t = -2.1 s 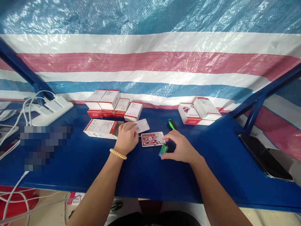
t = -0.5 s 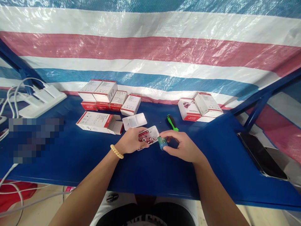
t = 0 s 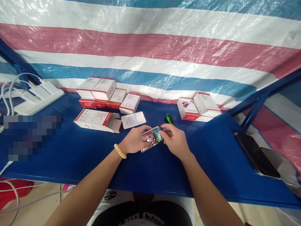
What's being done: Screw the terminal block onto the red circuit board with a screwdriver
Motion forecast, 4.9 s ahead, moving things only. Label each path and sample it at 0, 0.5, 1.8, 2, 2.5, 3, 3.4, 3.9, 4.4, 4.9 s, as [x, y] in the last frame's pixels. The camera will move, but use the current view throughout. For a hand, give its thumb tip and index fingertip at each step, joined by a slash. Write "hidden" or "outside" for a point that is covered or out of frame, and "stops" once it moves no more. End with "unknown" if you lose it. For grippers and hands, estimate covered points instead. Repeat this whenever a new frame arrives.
green and blue terminal block: [158, 136] [159, 136] [160, 136] [160, 137] [160, 137] [160, 137] [160, 137] [160, 137] [161, 138] [163, 139]
green and black screwdriver: [169, 119] [169, 119] [169, 119] [169, 119] [180, 121] stops
tiny metal screw: [159, 121] [159, 121] [159, 121] [159, 121] [159, 121] [159, 121] [160, 120] [156, 122] [145, 129] hidden
left hand: [152, 144]/[153, 131] [151, 147]/[154, 134] [150, 140]/[153, 129] [147, 136]/[150, 126] [131, 128]/[134, 123] [133, 126]/[134, 126] [134, 126]/[138, 122] [137, 122]/[140, 118] [146, 130]/[147, 131] [137, 131]/[131, 138]
right hand: [160, 131]/[160, 128] [158, 138]/[156, 128] [158, 139]/[155, 131] [168, 128]/[168, 126] [182, 128]/[182, 127] [180, 124]/[180, 120] [163, 123]/[160, 120] [157, 122]/[155, 124] [146, 127]/[145, 130] [159, 145]/[156, 130]

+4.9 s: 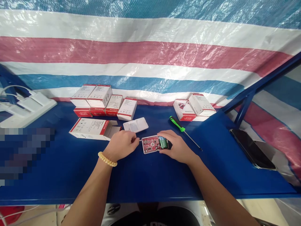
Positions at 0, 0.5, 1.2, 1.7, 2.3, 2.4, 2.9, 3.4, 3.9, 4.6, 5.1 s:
red circuit board in white case: [155, 144] [190, 121] [170, 160] [162, 150] stops
green and blue terminal block: [164, 143] [199, 126] [181, 162] [171, 151] stops
green and black screwdriver: [177, 124] [177, 124] [177, 124] [177, 124] [197, 102] [190, 111] [228, 139] [197, 121] [203, 126] [201, 135] [202, 130]
white plastic cover: [135, 126] [135, 126] [94, 100] [134, 130] stops
tiny metal screw: hidden hidden hidden hidden hidden hidden hidden [159, 135] [157, 132] [153, 132] [159, 138]
left hand: [137, 138]/[131, 145] [124, 123]/[124, 125] [90, 115]/[93, 118] [135, 138]/[136, 139] [134, 139]/[135, 140] [135, 139]/[136, 139] [159, 139]/[157, 141] [156, 135]/[156, 133] [154, 134]/[153, 132] [154, 131]/[150, 132] [161, 139]/[157, 139]
right hand: [160, 150]/[156, 134] [190, 130]/[198, 117] [176, 170]/[173, 151] [166, 156]/[166, 138] [198, 113]/[195, 114] [194, 118]/[192, 120] [219, 134]/[204, 132] [190, 114]/[182, 123] [195, 119]/[185, 126] [186, 135]/[181, 129] [191, 127]/[184, 126]

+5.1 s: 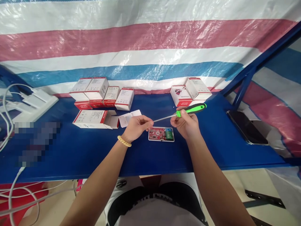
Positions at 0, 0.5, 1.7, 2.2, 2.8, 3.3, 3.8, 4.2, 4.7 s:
green and black screwdriver: [192, 110] [194, 102] [163, 110] [166, 108] [165, 110] [165, 111] [157, 120] [163, 116] [162, 114]
tiny metal screw: [153, 122] [159, 128] hidden hidden hidden hidden hidden hidden hidden
left hand: [156, 123]/[153, 124] [155, 132]/[156, 121] [159, 132]/[159, 130] [155, 134]/[158, 134] [153, 133]/[156, 133] [157, 131]/[154, 135] [156, 132]/[154, 137] [157, 141]/[159, 131] [157, 140]/[157, 128]
right hand: [182, 109]/[177, 109] [178, 103]/[180, 112] [155, 119]/[162, 121] [155, 117]/[162, 118] [156, 118]/[161, 117] [154, 120]/[161, 114] [164, 117]/[154, 114] [164, 117]/[170, 114] [159, 113]/[161, 105]

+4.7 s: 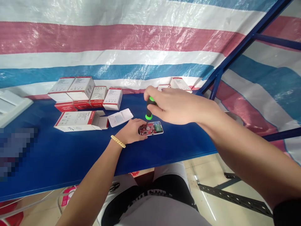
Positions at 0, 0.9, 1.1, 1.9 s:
right hand: [147, 108]/[149, 101] [147, 104]/[152, 101] [141, 99]/[156, 102] [144, 101]/[154, 98]

